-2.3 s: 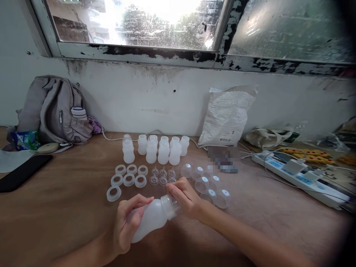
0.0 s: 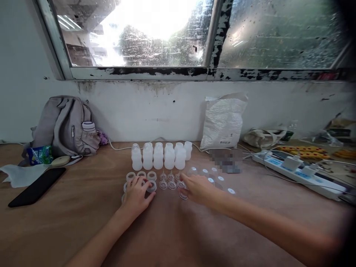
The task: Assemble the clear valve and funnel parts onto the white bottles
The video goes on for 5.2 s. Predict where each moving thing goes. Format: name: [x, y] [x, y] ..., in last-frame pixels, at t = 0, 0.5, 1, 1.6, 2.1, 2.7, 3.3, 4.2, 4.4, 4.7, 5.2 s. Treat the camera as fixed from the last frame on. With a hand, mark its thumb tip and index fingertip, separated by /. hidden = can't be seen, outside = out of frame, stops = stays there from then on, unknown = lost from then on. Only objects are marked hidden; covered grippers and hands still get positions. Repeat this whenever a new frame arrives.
translucent screw ring: [151, 186] [162, 190] [179, 199] [178, 199] [180, 193] [179, 198] [180, 198] [182, 200] [182, 202] stops
clear silicone nipple: [184, 194] [178, 200] [179, 200] [177, 200] [179, 194] [179, 199] [179, 199] [181, 200] [181, 202] stops
left hand: [153, 191]/[151, 187] [163, 196]/[161, 194] [182, 204]/[183, 195] [179, 196]/[179, 196] [180, 193]/[178, 188] [179, 200]/[181, 197] [180, 199]/[180, 196] [182, 194]/[183, 198] [182, 196]/[182, 201] [181, 197]/[180, 201] [181, 198]/[179, 201]
right hand: [180, 187]/[182, 183] [182, 202]/[179, 200] [186, 191]/[183, 188] [186, 194]/[183, 191] [183, 192]/[181, 191] [184, 201]/[182, 196] [183, 198]/[184, 196] [182, 194]/[186, 197] [183, 197]/[188, 199] [182, 197]/[187, 199] [181, 200]/[184, 200]

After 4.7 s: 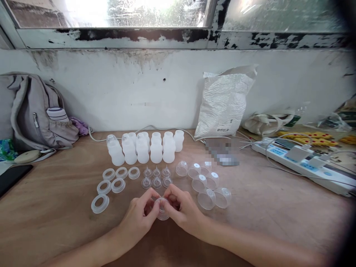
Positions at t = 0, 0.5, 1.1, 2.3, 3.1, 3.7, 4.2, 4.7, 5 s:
white bottle: [156, 150] [156, 150] [156, 150] [156, 150] [156, 150] [156, 150] [158, 151] [161, 159] [174, 203]
translucent screw ring: [162, 208] [161, 211] [161, 213] [161, 208] [153, 209] [161, 204] [167, 227] [172, 200] [186, 171]
clear silicone nipple: [162, 207] [161, 209] [161, 210] [161, 207] [156, 207] [167, 202] [169, 223] [180, 197] [194, 169]
left hand: [161, 202]/[161, 206] [161, 204]/[158, 207] [161, 204]/[158, 209] [157, 205]/[159, 205] [156, 203]/[154, 201] [156, 199]/[156, 197] [162, 149]/[158, 144] [165, 159]/[160, 161] [171, 200]/[173, 197]
right hand: [163, 202]/[168, 205] [162, 206]/[165, 206] [162, 205]/[165, 207] [161, 203]/[165, 202] [162, 214]/[155, 206] [171, 189]/[181, 203] [169, 212]/[185, 221] [189, 192]/[193, 200] [203, 164]/[201, 167]

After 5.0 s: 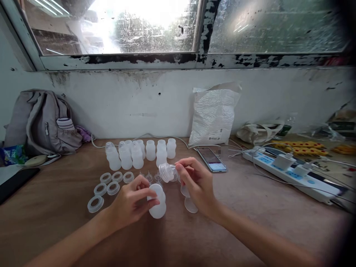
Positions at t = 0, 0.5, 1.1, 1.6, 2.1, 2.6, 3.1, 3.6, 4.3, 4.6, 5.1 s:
white bottle: [157, 202] [161, 204] [151, 192] [150, 191] [150, 191] [150, 192] [151, 193] [151, 193] [156, 233] [154, 200] [142, 181]
translucent screw ring: [165, 173] [162, 186] [167, 179] [166, 180] [166, 180] [165, 182] [167, 183] [166, 182] [164, 200] [161, 188] [144, 168]
clear silicone nipple: [171, 171] [165, 181] [171, 174] [171, 175] [171, 177] [171, 178] [171, 179] [170, 178] [166, 192] [163, 183] [146, 163]
left hand: [154, 199]/[156, 197] [169, 216]/[166, 193] [154, 195]/[150, 187] [151, 192]/[147, 187] [152, 192]/[147, 187] [151, 191]/[148, 188] [151, 190]/[149, 189] [152, 191]/[151, 186] [164, 246]/[170, 234] [161, 209]/[163, 190] [152, 190]/[149, 177]
right hand: [178, 167]/[178, 170] [168, 173]/[170, 178] [172, 170]/[172, 173] [175, 175]/[173, 175] [173, 172]/[177, 178] [174, 174]/[177, 177] [171, 170]/[185, 180] [171, 174]/[182, 181] [154, 208]/[149, 205] [146, 189]/[148, 187] [140, 169]/[137, 160]

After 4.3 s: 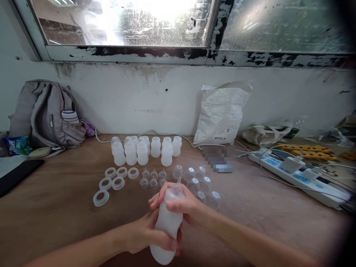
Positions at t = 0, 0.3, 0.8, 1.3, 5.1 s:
white bottle: [167, 230] [163, 195] [150, 177] [153, 189] [151, 194]
translucent screw ring: [175, 197] [171, 184] [154, 164] [159, 172] [165, 183]
clear silicone nipple: [177, 189] [173, 180] [155, 159] [161, 166] hidden
clear dome cap: [178, 172] [178, 171] [178, 170] [177, 169] [169, 176]
left hand: [176, 243]/[181, 231] [170, 206]/[172, 187] [160, 187]/[157, 173] [155, 185]/[154, 176] unknown
right hand: [166, 205]/[160, 202] [158, 185]/[159, 183] [151, 164]/[146, 155] [178, 171]/[175, 165] [158, 162]/[158, 163]

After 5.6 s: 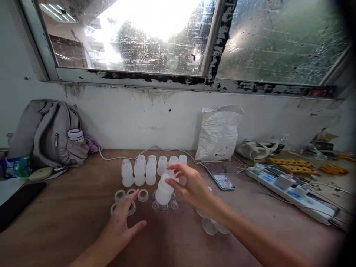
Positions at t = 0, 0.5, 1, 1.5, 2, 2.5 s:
white bottle: [165, 190] [163, 174] stops
translucent screw ring: [169, 178] [164, 164] stops
clear dome cap: [171, 174] [164, 160] stops
translucent screw ring: [114, 226] [114, 226] [120, 225] [153, 222] [168, 225] [174, 230]
clear silicone nipple: [174, 205] [174, 205] [174, 205] [174, 206] [177, 230] [175, 230]
left hand: [141, 218]/[139, 192] [115, 226]/[119, 205] [121, 227]/[129, 208] [152, 227]/[161, 208] [165, 234]/[175, 216] [172, 239]/[181, 227]
right hand: [167, 180]/[167, 172] [164, 165]/[163, 160] [166, 166]/[163, 158] [179, 205]/[175, 204] [177, 241]/[172, 229] [179, 215]/[177, 212]

